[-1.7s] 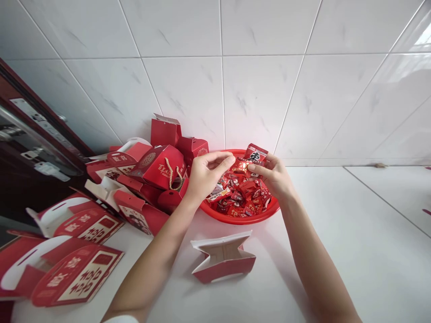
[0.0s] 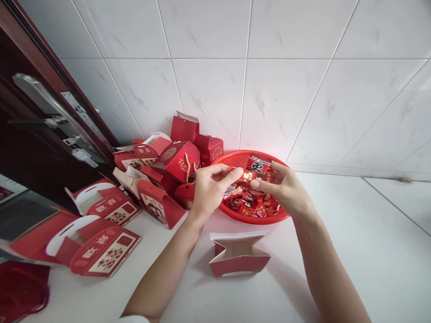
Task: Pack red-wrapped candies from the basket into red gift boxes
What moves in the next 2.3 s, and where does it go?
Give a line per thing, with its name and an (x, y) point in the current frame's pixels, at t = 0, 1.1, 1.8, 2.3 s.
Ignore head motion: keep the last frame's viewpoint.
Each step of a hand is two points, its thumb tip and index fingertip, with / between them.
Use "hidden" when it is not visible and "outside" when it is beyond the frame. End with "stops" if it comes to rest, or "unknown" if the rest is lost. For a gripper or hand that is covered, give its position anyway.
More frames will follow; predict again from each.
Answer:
bunch of red-wrapped candies: (259, 169) (259, 167) (250, 177) (241, 172)
small red and gold candy: (246, 177) (239, 178) (236, 177) (228, 171)
left hand: (248, 169)/(240, 176) (245, 176)/(238, 176) (240, 170)/(237, 166) (232, 163)/(231, 163)
right hand: (251, 183)/(250, 169) (255, 173)/(251, 168) (250, 188)/(241, 172) (259, 183)/(252, 166)

